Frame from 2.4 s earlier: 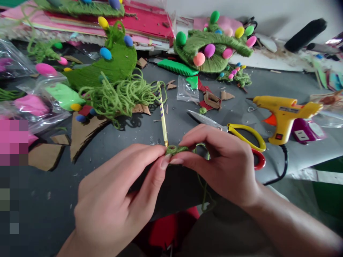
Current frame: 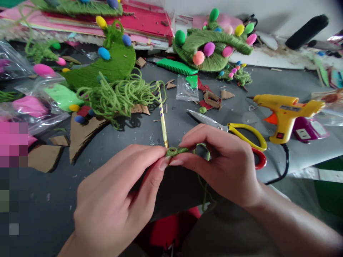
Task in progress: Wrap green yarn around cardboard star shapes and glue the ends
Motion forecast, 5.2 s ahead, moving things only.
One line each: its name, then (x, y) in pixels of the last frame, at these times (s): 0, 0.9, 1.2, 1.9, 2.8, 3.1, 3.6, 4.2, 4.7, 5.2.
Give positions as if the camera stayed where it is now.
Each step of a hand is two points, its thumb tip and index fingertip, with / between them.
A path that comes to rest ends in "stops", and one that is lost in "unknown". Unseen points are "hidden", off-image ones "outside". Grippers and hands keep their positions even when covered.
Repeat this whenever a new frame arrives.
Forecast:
right hand: (173, 160)/(183, 154) (170, 164)/(186, 142) (171, 166)/(193, 143) (172, 163)/(195, 145) (172, 166)/(194, 147) (171, 166)/(194, 148) (172, 165)/(193, 148) (172, 165)/(193, 149) (172, 165)/(193, 148) (173, 164)/(197, 152)

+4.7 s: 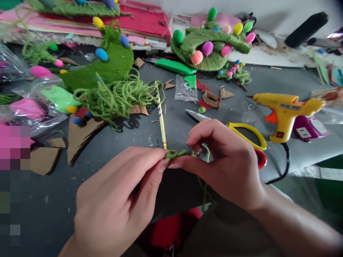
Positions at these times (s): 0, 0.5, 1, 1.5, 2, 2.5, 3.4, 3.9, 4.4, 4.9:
right hand: (171, 166)/(192, 149) (172, 165)/(196, 153) (174, 166)/(193, 162) (178, 163)/(188, 166) (181, 162)/(183, 172) (176, 165)/(189, 163) (176, 165)/(193, 160) (176, 167)/(193, 160) (176, 164)/(194, 163) (178, 165)/(189, 167)

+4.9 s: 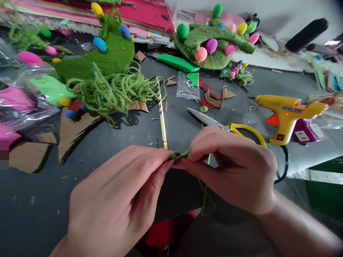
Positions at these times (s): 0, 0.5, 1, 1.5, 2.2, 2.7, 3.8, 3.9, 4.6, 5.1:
red cardboard star wrapped in green yarn: (179, 156) (180, 159) (181, 160) (183, 162) (184, 163) (185, 165) (176, 161) (174, 160) (178, 168) (181, 171)
left hand: (158, 165)/(173, 164) (155, 168)/(173, 165) (156, 168)/(175, 165) (159, 168)/(178, 164) (157, 171)/(180, 164) (159, 171)/(182, 168) (162, 165)/(169, 162) (160, 165)/(168, 161) (170, 164)/(175, 165) (179, 165)/(181, 165)
right hand: (180, 166)/(192, 168) (180, 167)/(195, 166) (181, 167)/(197, 167) (183, 166)/(199, 168) (184, 169)/(199, 169) (185, 174)/(201, 168) (181, 171)/(197, 159) (184, 165)/(194, 157) (205, 146)/(201, 161) (182, 171)/(188, 165)

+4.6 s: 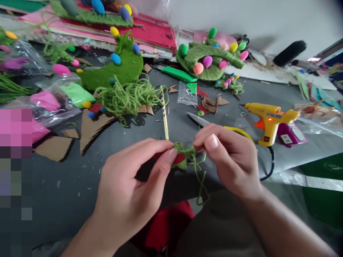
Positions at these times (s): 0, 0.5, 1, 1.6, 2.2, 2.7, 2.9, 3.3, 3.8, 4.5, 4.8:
red cardboard star wrapped in green yarn: (180, 156) (182, 159) (186, 161) (189, 158) (186, 150) (194, 141) (196, 147) (198, 155) (198, 156) (189, 151) (170, 134)
left hand: (173, 154)/(177, 154) (180, 155)/(182, 155) (181, 157)/(185, 158) (183, 155)/(187, 154) (178, 150)/(180, 148) (183, 157)/(185, 149) (182, 155)/(182, 146) (181, 155)/(185, 142) (178, 160)/(183, 149) (194, 169)/(187, 150) (174, 149)/(164, 140)
right hand: (199, 139)/(197, 152) (182, 157)/(187, 155) (194, 146)/(189, 154) (191, 150)/(194, 150) (197, 145)/(192, 137) (206, 148)/(207, 130) (202, 162)/(200, 138) (194, 165)/(195, 154) (195, 161)/(198, 154) (193, 159)/(194, 143) (205, 153)/(202, 148)

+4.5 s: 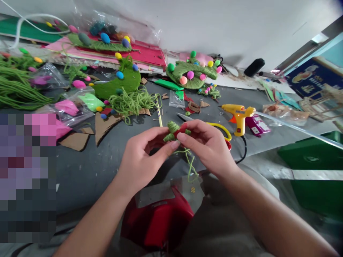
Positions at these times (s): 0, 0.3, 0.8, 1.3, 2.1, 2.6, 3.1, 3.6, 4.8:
red cardboard star wrapped in green yarn: (176, 133) (163, 123) (163, 123) (158, 121) (130, 114) (159, 136) (163, 143) (173, 138) (177, 138)
loose strand of green yarn: (189, 161) (189, 161) (187, 162) (196, 130) (207, 122) (192, 130) (190, 131) (187, 132) (185, 144)
left hand: (180, 144)/(175, 133) (166, 132)/(159, 128) (164, 131)/(158, 126) (158, 128)/(152, 125) (131, 122)/(124, 117) (164, 140)/(158, 135) (169, 148)/(165, 144) (180, 142)/(172, 138) (187, 146)/(181, 139)
right hand: (178, 136)/(180, 128) (187, 135)/(186, 134) (175, 142)/(175, 145) (211, 107)/(212, 113) (231, 95)/(228, 99) (208, 115)/(207, 115) (199, 123)/(196, 116) (194, 124)/(192, 125) (192, 138)/(186, 136)

